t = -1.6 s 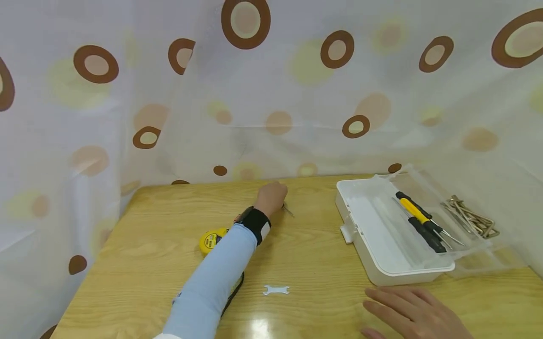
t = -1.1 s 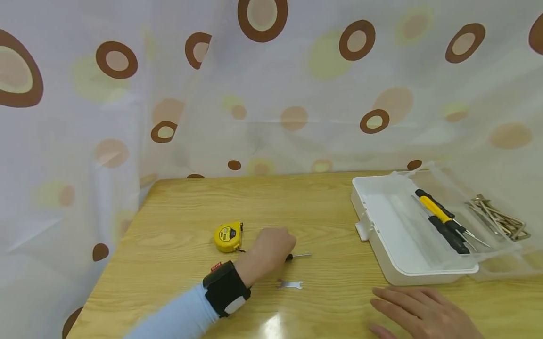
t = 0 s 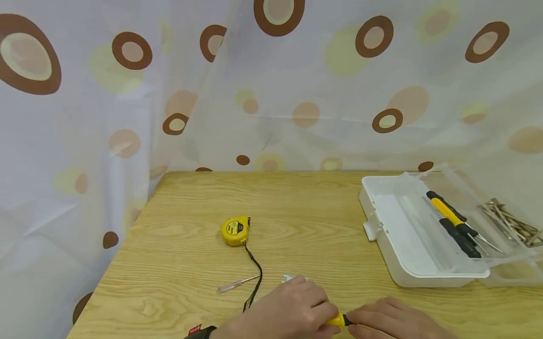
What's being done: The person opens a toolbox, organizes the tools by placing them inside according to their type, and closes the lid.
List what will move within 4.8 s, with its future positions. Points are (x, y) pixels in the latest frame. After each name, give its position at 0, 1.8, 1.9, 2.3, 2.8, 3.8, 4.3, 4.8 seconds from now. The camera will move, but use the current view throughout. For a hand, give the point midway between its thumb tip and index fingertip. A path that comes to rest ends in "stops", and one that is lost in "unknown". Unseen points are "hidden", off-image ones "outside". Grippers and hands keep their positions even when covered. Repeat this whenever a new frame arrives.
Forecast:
yellow and black screwdriver: (341, 321) (460, 219) (457, 218) (448, 214) (453, 216) stops
yellow tape measure: (235, 230) (235, 230) (235, 230) (235, 230) (238, 230) (240, 230) (279, 214) (300, 234)
left hand: (339, 317) (273, 276) (273, 277) (268, 267) (252, 229) (255, 228) (284, 208) (303, 220)
right hand: (355, 336) (464, 227) (466, 232) (457, 228) (453, 237) (412, 269) (345, 256) (324, 251)

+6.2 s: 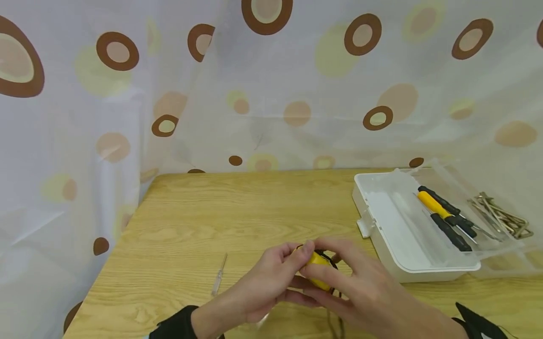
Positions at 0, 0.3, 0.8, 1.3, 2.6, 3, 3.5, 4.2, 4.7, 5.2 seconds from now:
yellow tape measure: (318, 268) (314, 266) (319, 264) (341, 264) (389, 226) (397, 237) (401, 247) stops
small clear-handled screwdriver: (220, 274) (220, 274) (220, 274) (220, 274) (220, 274) (219, 270) (218, 267) (249, 261) (297, 264) (330, 236)
left hand: (321, 249) (318, 246) (317, 251) (324, 249) (300, 308) (264, 281) (223, 274) (258, 270) (309, 271) (320, 273)
right hand: (307, 281) (309, 286) (322, 284) (335, 262) (385, 230) (386, 238) (394, 237) (365, 247) (326, 285) (360, 262)

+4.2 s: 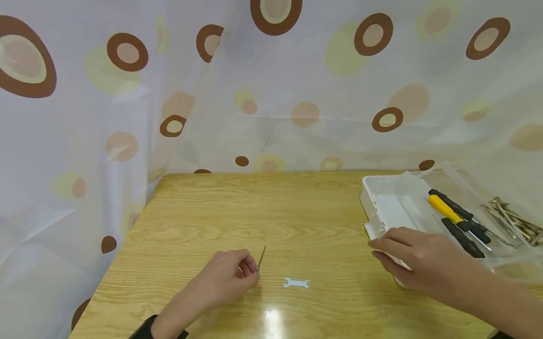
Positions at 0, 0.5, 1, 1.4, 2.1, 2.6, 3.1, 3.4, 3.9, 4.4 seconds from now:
small clear-handled screwdriver: (257, 266) (307, 274) (346, 254) (444, 208) (458, 226) hidden hidden hidden hidden hidden
small flat silver wrench: (296, 282) (296, 282) (296, 282) (296, 282) (297, 283) (285, 285) (285, 291) (285, 292) (283, 294) (314, 302)
left hand: (265, 273) (317, 276) (328, 277) (286, 275) (295, 280) (286, 292) (279, 298) (279, 295) (278, 295) (318, 299)
right hand: (375, 253) (335, 291) (371, 268) (452, 216) (471, 233) (466, 228) (461, 228) (407, 251) (369, 273) (354, 306)

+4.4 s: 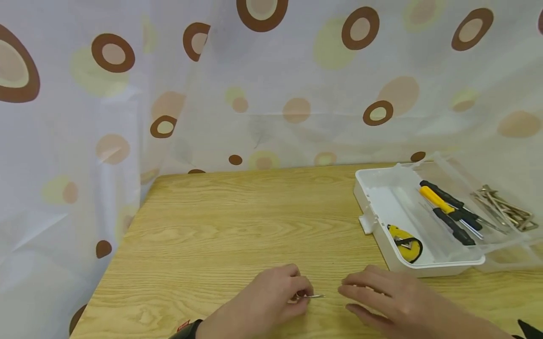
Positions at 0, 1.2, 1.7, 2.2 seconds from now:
left hand: (314, 293) (286, 305) (282, 308) (273, 293)

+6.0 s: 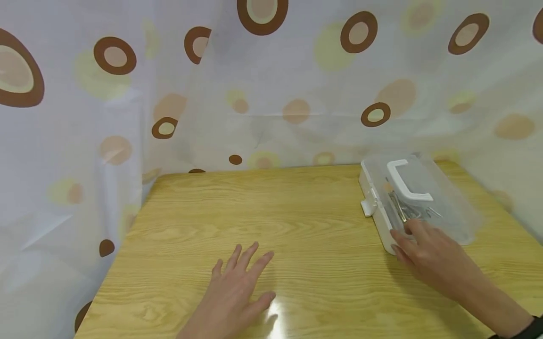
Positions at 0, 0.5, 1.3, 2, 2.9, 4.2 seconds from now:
white plastic toolbox with clear lid: hidden hidden (356, 221) (344, 222) stops

